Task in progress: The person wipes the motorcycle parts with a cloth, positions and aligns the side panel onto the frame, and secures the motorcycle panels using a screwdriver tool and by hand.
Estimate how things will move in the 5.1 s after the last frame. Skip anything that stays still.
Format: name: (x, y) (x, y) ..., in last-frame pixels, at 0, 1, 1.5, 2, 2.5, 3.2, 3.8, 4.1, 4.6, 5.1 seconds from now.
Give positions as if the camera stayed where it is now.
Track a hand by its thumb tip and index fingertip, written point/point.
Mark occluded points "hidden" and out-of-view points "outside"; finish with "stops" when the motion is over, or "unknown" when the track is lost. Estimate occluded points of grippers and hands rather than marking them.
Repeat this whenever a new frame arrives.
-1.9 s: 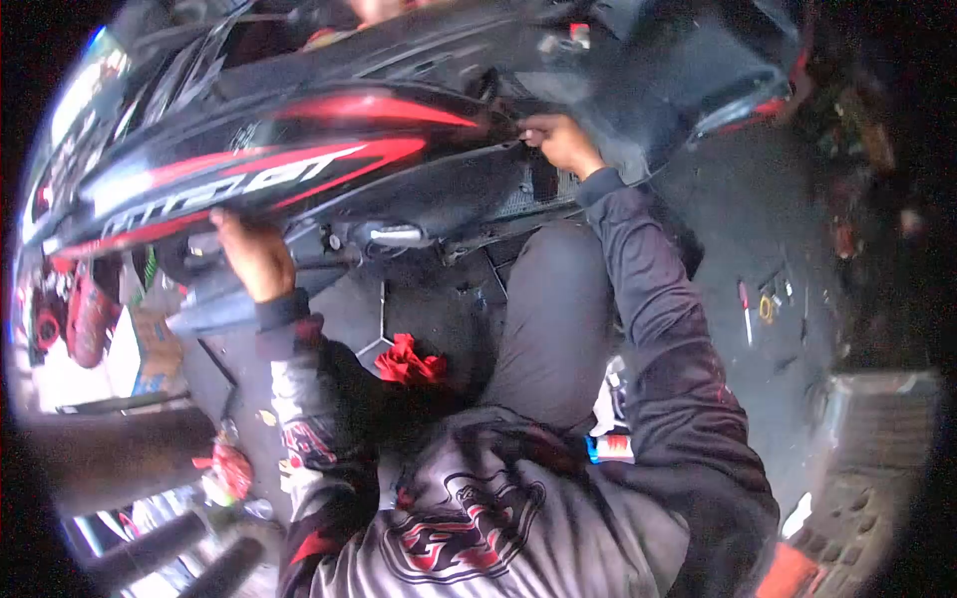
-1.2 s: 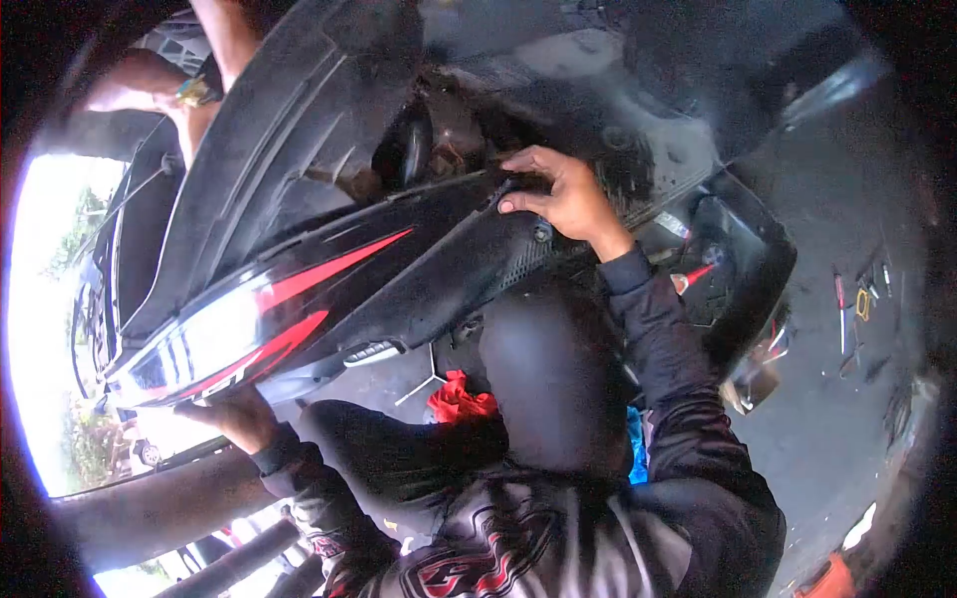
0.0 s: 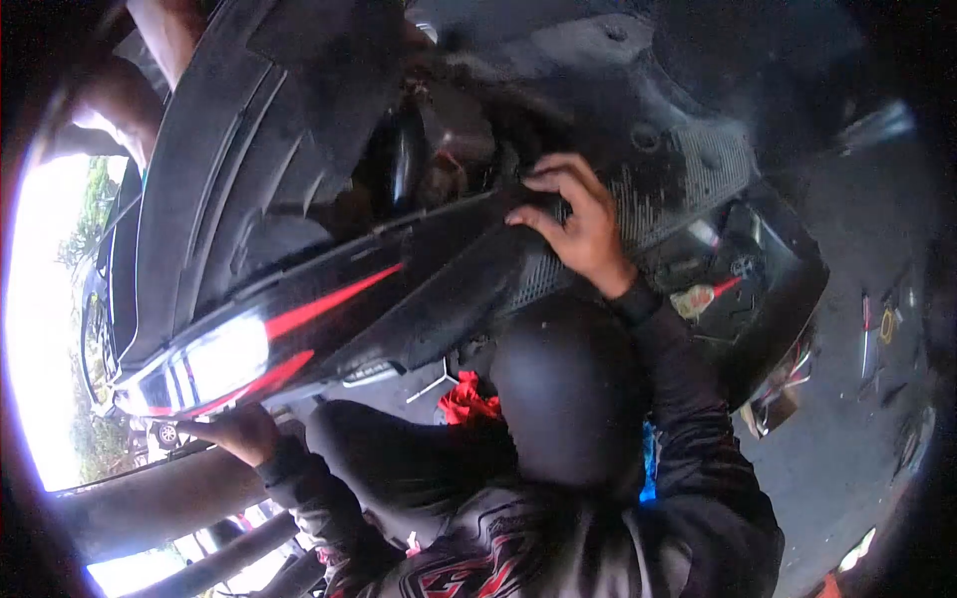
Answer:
black and red motorcycle side panel: (292, 321) (303, 359) (279, 338) (228, 323) (202, 312) (183, 313) (247, 307) stops
left hand: (193, 408)/(177, 403) (184, 413)/(167, 401) (203, 410)/(207, 394) (152, 427)/(155, 412) (133, 410)/(138, 405) (166, 428)/(167, 413) (238, 390)/(235, 378) (223, 405)/(221, 374) (330, 411)/(339, 385) (502, 423)/(531, 404)
right hand: (515, 218)/(534, 183) (518, 216)/(518, 182) (469, 249)/(471, 196) (300, 410)/(245, 370) (277, 424)/(209, 398) (269, 425)/(202, 414) (727, 403)/(751, 361) (745, 379)/(751, 372) (743, 308)/(751, 307) (735, 290)/(740, 285)

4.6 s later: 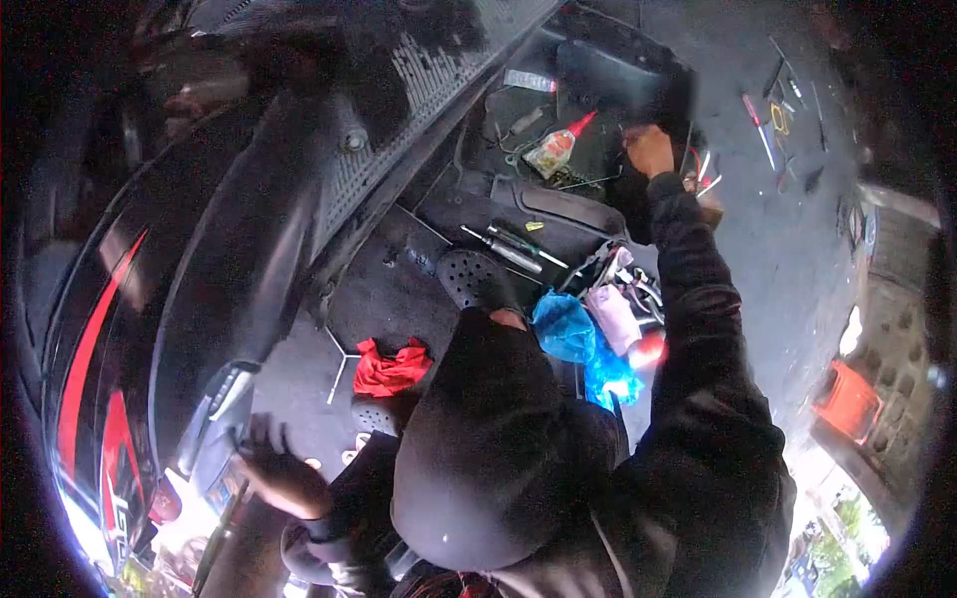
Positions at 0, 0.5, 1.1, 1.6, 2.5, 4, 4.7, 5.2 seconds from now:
silver metal screwdriver: (508, 253) (508, 253) (499, 245) (492, 239) outside (277, 500) (269, 531) (256, 510)
left hand: (232, 457)/(230, 424) (385, 373)/(415, 333) (414, 296)/(439, 283) (323, 443)/(324, 425) (196, 534)/(189, 522) (184, 479)/(180, 469) (171, 473)/(173, 468) (197, 496)/(205, 485)
right hand: (621, 142)/(630, 139) (605, 131)/(608, 124) (458, 302)/(455, 280) (509, 255)/(521, 252) outside (301, 532)/(290, 506) (277, 558)/(272, 537) (263, 530)/(252, 516)

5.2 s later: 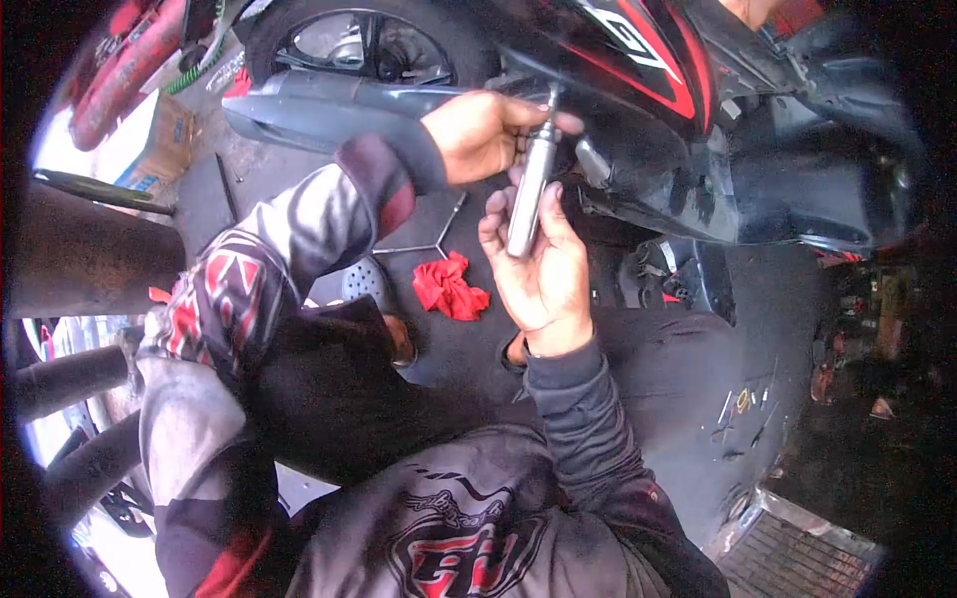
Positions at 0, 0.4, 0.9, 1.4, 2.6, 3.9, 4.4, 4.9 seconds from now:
silver metal screwdriver: (532, 179) (546, 186) (541, 179) (549, 181) (538, 161) stops
left hand: (545, 110)/(573, 129) (559, 105)/(565, 117) (557, 94)/(565, 107) (554, 85)/(540, 104) (550, 60)/(547, 73) (550, 39)/(550, 68) (552, 38)/(549, 69) (560, 35)/(556, 68)
right hand: (556, 190)/(527, 174) (572, 194)/(531, 191) (579, 190)/(535, 193) (578, 184)/(542, 187) (524, 175)/(526, 168) (540, 178)/(521, 183) (547, 172)/(528, 176) (554, 170)/(517, 174)

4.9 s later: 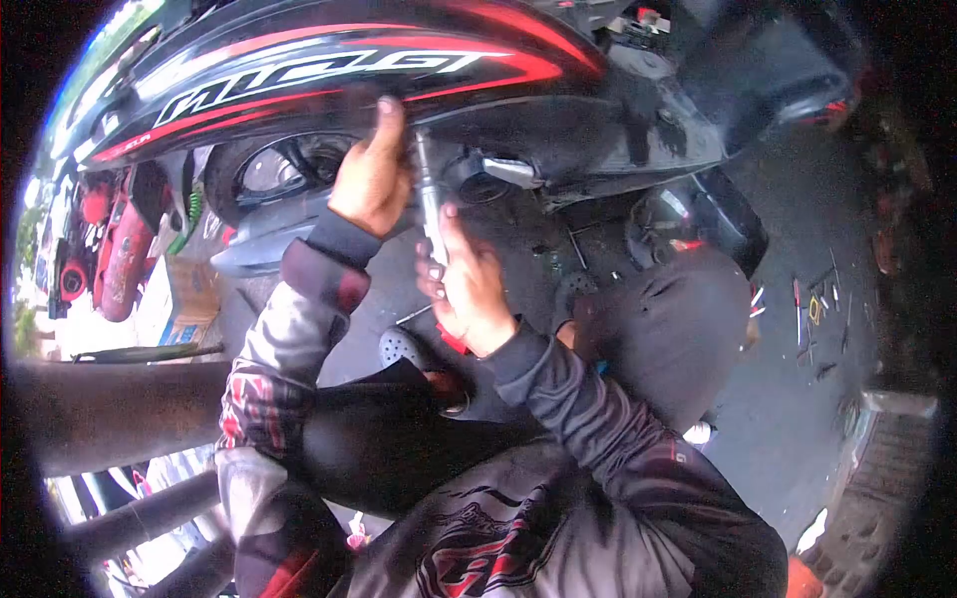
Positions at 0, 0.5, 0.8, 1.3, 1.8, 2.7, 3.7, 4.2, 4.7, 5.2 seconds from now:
silver metal screwdriver: (431, 206) (428, 198) (426, 216) (377, 237) (361, 211) hidden (299, 185) (299, 198) (285, 188) (268, 164)
small metal screw: hidden hidden hidden hidden (283, 180) (238, 97) (228, 120) (223, 131) (228, 122) (230, 122)
left hand: (383, 100)/(417, 117) (382, 100)/(417, 118) (391, 123)/(417, 138) (295, 184)/(311, 163) (275, 187)/(285, 167) (230, 122)/(247, 112) (226, 141)/(232, 141) (229, 157)/(232, 150) (235, 143)/(231, 140) (287, 202)/(271, 179)
right hand: (450, 210)/(427, 229) (448, 195)/(418, 228) (443, 210)/(409, 234) (379, 260)/(382, 228) (358, 237)/(373, 208) (312, 202)/(324, 177) (296, 200)/(304, 165) (286, 189)/(295, 153) (275, 180)/(284, 145) (260, 178)/(267, 141)

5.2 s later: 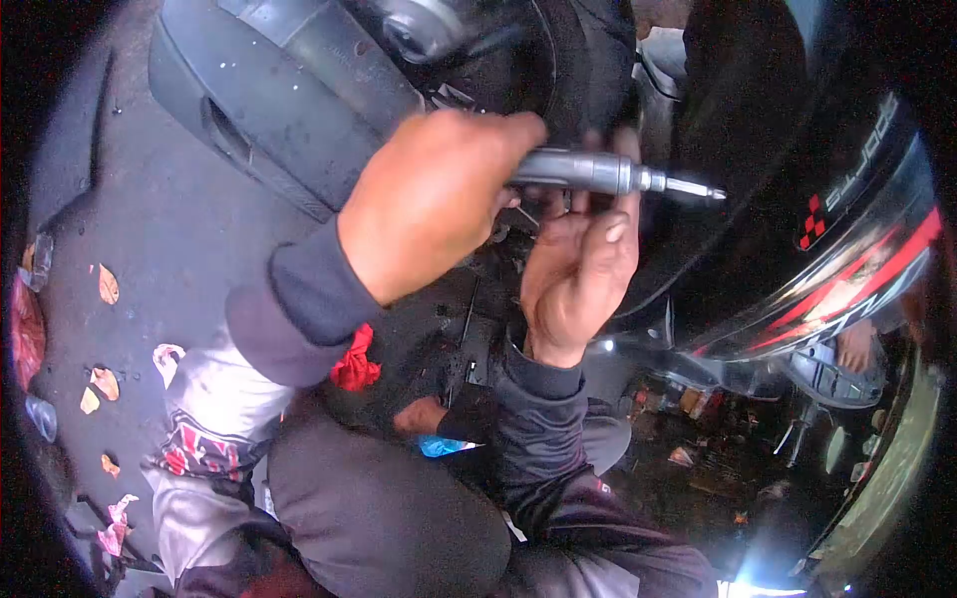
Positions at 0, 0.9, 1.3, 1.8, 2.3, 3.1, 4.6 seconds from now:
silver metal screwdriver: (591, 170) (604, 179) (603, 174) (599, 160) (593, 184) (605, 167) (601, 285)
left hand: (505, 196)/(530, 138) (501, 203)/(532, 129) (502, 185)/(526, 126) (503, 197)/(533, 126) (492, 218)/(517, 142) (510, 190)/(521, 118) (631, 213)/(615, 177)
right hand: (591, 192)/(613, 143) (561, 174)/(620, 140) (570, 172)/(628, 138) (591, 174)/(640, 135) (591, 180)/(634, 134) (582, 169)/(640, 137) (571, 283)/(591, 251)

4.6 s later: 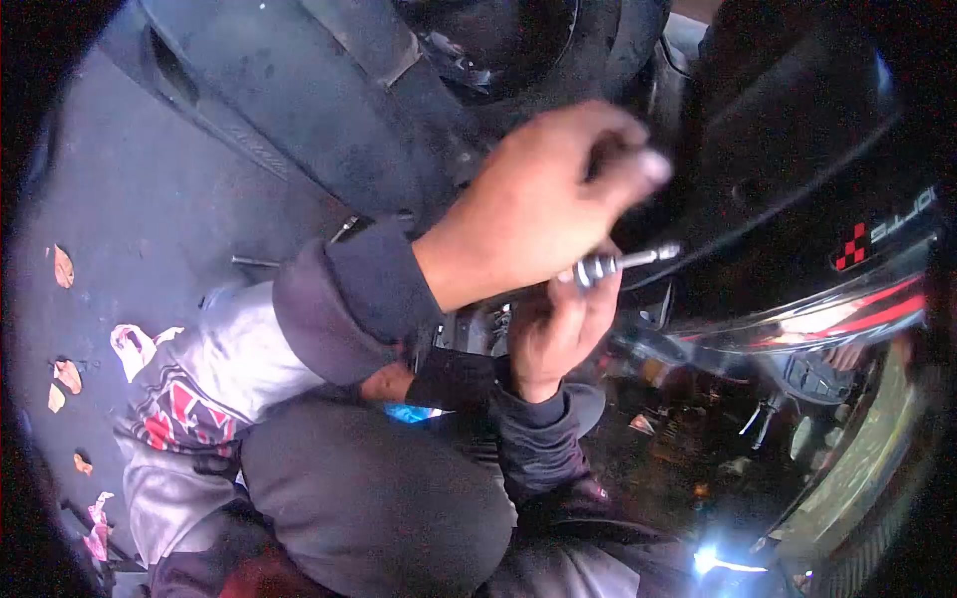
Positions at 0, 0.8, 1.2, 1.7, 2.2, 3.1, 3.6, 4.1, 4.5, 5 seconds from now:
silver metal screwdriver: (601, 268) (792, 379) (806, 397) (806, 387) (770, 407) (807, 391) (799, 386) (798, 373) stops
left hand: (650, 194)/(630, 147) (701, 310)/(686, 141) (706, 255)/(683, 148) (665, 186)/(674, 150) (613, 213)/(592, 208) (739, 214)/(736, 185) (736, 190)/(728, 156) (728, 212)/(721, 163) (727, 178)/(714, 168) (730, 259)/(728, 165)
right hand: (567, 262)/(592, 227) (780, 325)/(791, 340) (794, 343)/(809, 355) (790, 335)/(811, 349) (750, 350)/(779, 365) (788, 342)/(803, 358) (772, 338)/(801, 352) (772, 316)/(804, 323) stops

